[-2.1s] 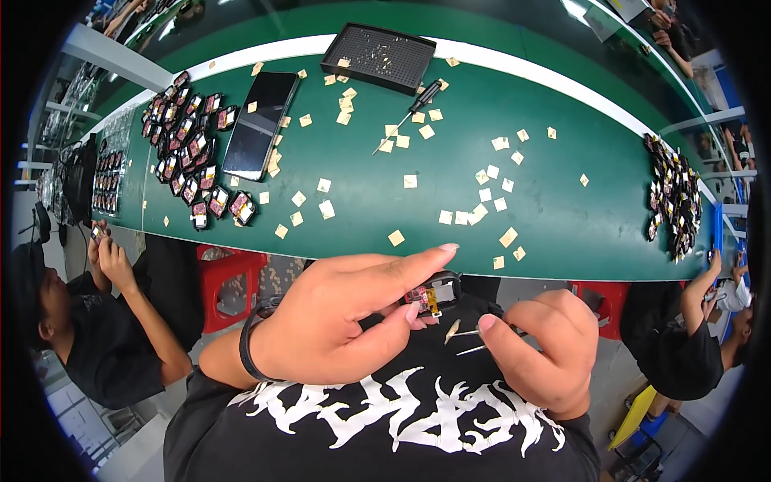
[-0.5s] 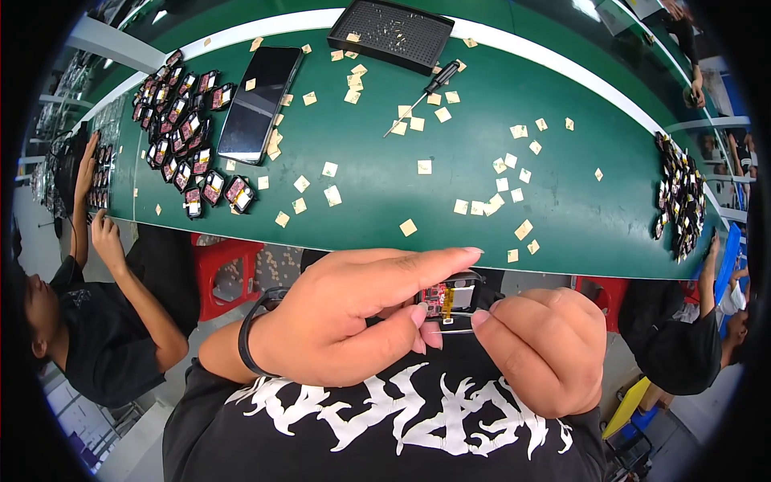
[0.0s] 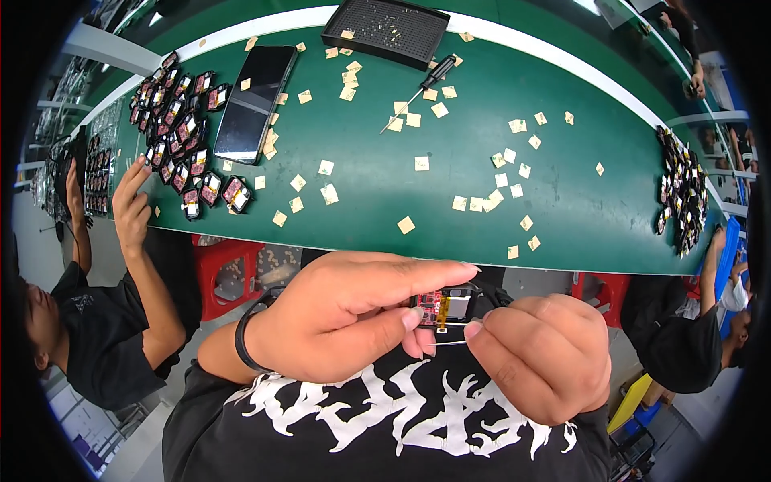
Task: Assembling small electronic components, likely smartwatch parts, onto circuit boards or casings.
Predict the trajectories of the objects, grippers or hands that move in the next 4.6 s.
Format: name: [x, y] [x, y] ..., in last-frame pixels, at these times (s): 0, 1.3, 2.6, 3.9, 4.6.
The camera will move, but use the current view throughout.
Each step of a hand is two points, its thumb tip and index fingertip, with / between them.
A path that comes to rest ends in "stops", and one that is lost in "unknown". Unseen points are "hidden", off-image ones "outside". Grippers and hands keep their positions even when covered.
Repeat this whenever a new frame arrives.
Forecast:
black smartwatch casing with battery: [443, 306] [436, 282] [416, 309] [177, 122] [166, 117]
black smartwatch casing with battery: hidden hidden hidden [656, 226] [501, 209]
metal tweezers: [460, 334] [517, 287] [434, 321] hidden hidden
left hand: [407, 311]/[469, 268] [419, 284]/[448, 253] [381, 314]/[443, 267] [180, 120]/[175, 117] [494, 226]/[494, 166]
right hand: [489, 343]/[487, 329] [533, 314]/[536, 293] [472, 331]/[468, 316] [655, 223]/[663, 223] [517, 254]/[530, 241]

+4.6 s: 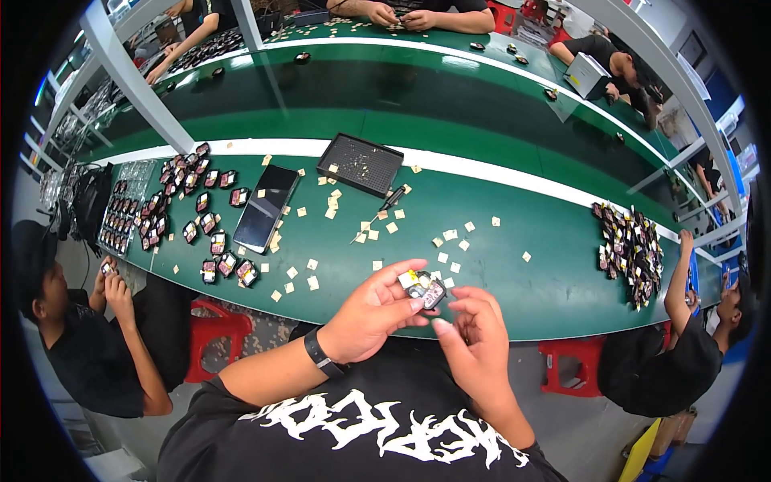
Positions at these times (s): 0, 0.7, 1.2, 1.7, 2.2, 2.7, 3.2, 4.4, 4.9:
black smartwatch casing with battery: [426, 290] [417, 308] [416, 308] [409, 310] [408, 318] [413, 313] [412, 313] [397, 313] [402, 309]
metal tweezers: hidden [452, 340] [442, 324] [459, 316] [455, 320] [452, 327] [451, 327] hidden hidden
left hand: [418, 301]/[424, 262] [420, 320]/[423, 298] [417, 313]/[429, 297] [412, 321]/[424, 310] [411, 322]/[426, 312] [406, 322]/[426, 307] [404, 319]/[423, 310] [402, 319]/[414, 300] [393, 321]/[417, 291]
right hand: [442, 321]/[451, 311] [431, 327]/[443, 328] [429, 324]/[442, 326] [431, 329]/[438, 308] [425, 320]/[426, 321] [421, 324]/[424, 317] [424, 327]/[426, 321] [500, 308]/[502, 307] outside

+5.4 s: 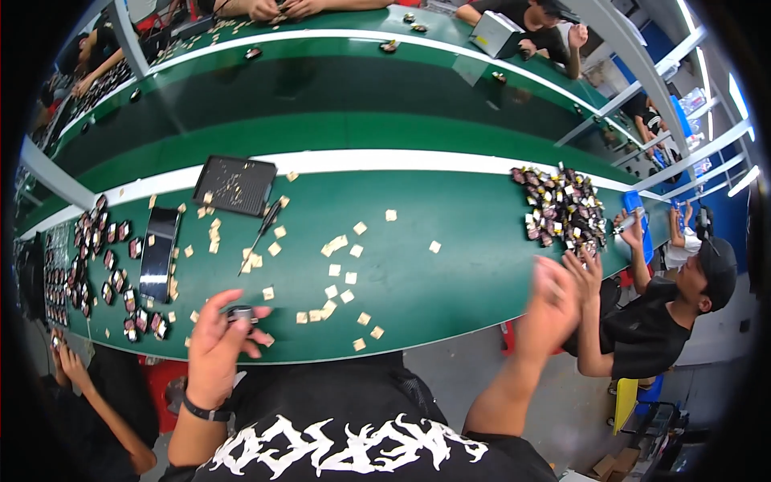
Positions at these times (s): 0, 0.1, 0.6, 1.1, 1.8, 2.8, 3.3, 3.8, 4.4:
black smartwatch casing with battery: [240, 316] [208, 303] [113, 300] [99, 297] stops
black smartwatch casing with battery: hidden hidden hidden hidden hidden [282, 324] [286, 310] [284, 297] [288, 318]
left hand: [243, 320]/[241, 290] [211, 308]/[209, 285] [116, 302]/[109, 294] [108, 298]/[102, 294] unknown
right hand: [552, 291]/[555, 283] [525, 252]/[544, 247] [537, 224]/[557, 215] [541, 233]/[548, 226] [536, 238]/[540, 233] [307, 350]/[306, 331] [333, 328]/[344, 353] [332, 337]/[323, 341] [306, 342]/[318, 341]

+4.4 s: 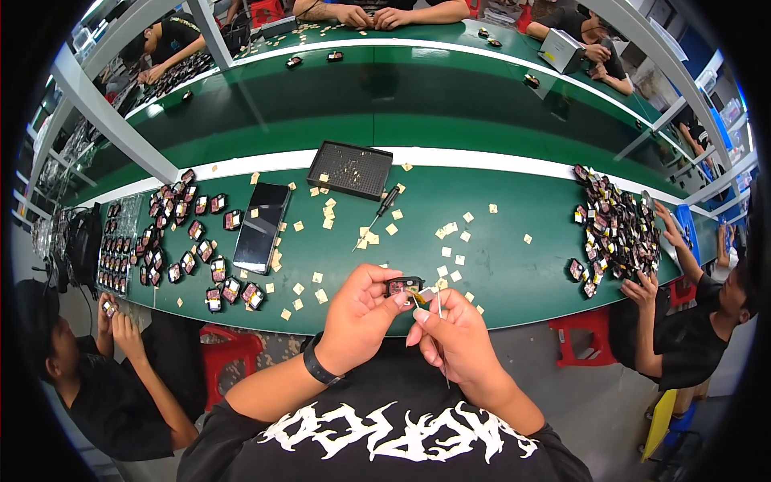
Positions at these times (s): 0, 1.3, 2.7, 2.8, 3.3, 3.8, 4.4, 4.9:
black smartwatch casing with battery: [405, 289] [400, 286] [405, 301] [404, 301] [406, 303] [402, 306] [408, 322] [397, 315]
metal tweezers: [441, 323] [446, 326] [456, 307] [454, 307] [443, 316] [430, 318] hidden hidden
left hand: [400, 298]/[397, 276] [401, 296]/[397, 269] [405, 308]/[413, 292] [405, 307]/[412, 292] [409, 315]/[418, 294] [404, 320]/[414, 296] [408, 331]/[419, 305] [401, 321]/[409, 297]
right hand: [421, 311]/[429, 312] [431, 321]/[440, 315] [427, 307]/[431, 302] [426, 309]/[429, 301] [424, 311]/[425, 301] [421, 314]/[424, 309] [419, 316]/[423, 305] [421, 339]/[414, 310]

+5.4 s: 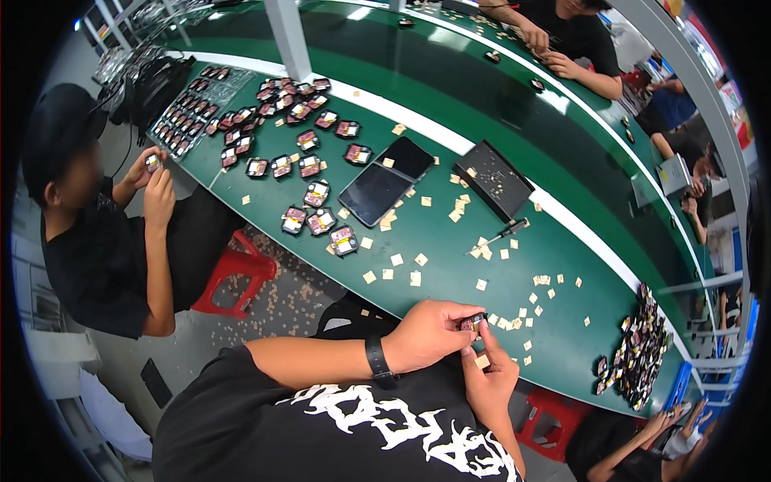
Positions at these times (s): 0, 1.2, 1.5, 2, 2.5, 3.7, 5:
black smartwatch casing with battery: [472, 323] [261, 184] stops
black smartwatch casing with battery: [601, 365] [601, 365] [601, 365] [600, 366] [519, 356] [516, 338] [520, 350]
metal tweezers: hidden hidden hidden hidden hidden [504, 400] [527, 370]
left hand: [471, 336]/[485, 312] [268, 191]/[269, 174] [250, 182]/[246, 172] [395, 261]/[402, 247] [510, 353]/[517, 338] [511, 347]/[522, 322] [509, 351]/[525, 334]
right hand: [464, 350]/[482, 320] [599, 362]/[610, 357] [601, 375]/[614, 373] [588, 369]/[605, 356] [516, 370]/[533, 354] [515, 382]/[507, 385] [517, 362]/[522, 367]

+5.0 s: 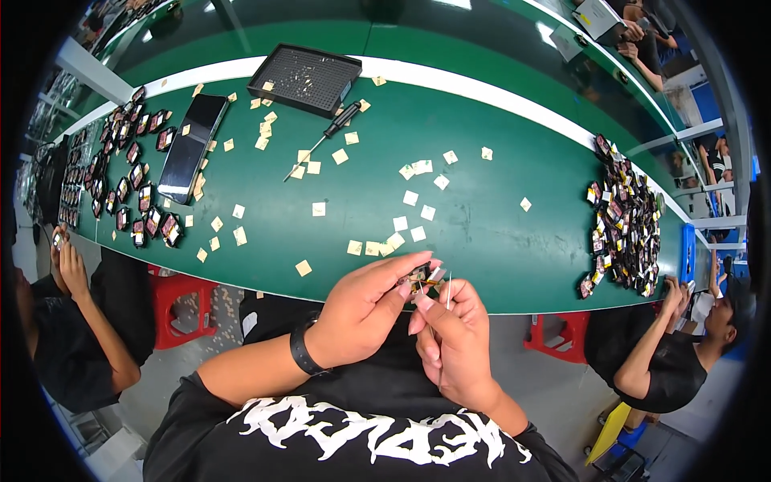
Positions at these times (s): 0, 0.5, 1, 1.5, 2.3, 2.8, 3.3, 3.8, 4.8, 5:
black smartwatch casing with battery: [419, 281] [410, 270] [417, 280] [419, 277] [420, 277] [421, 271] [412, 275] [419, 292] [411, 303] [409, 302]
metal tweezers: [448, 304] [452, 301] [456, 299] [460, 296] [463, 278] [461, 286] [460, 281] [457, 289] [448, 296] [445, 294]
left hand: [405, 286]/[424, 255] [402, 277]/[419, 245] [408, 287]/[432, 258] [406, 287]/[429, 252] [404, 291]/[426, 255] [403, 282]/[426, 243] [403, 287]/[425, 253] [406, 304]/[414, 299] [402, 314]/[424, 294] [402, 311]/[419, 296]
right hand: [427, 298]/[441, 301] [436, 299]/[453, 299] [431, 292]/[433, 282] [424, 289]/[425, 280] [428, 282]/[438, 274] [430, 274]/[431, 275] [419, 274]/[437, 257] [424, 294]/[432, 281] [418, 303]/[428, 297] [416, 302]/[425, 292]

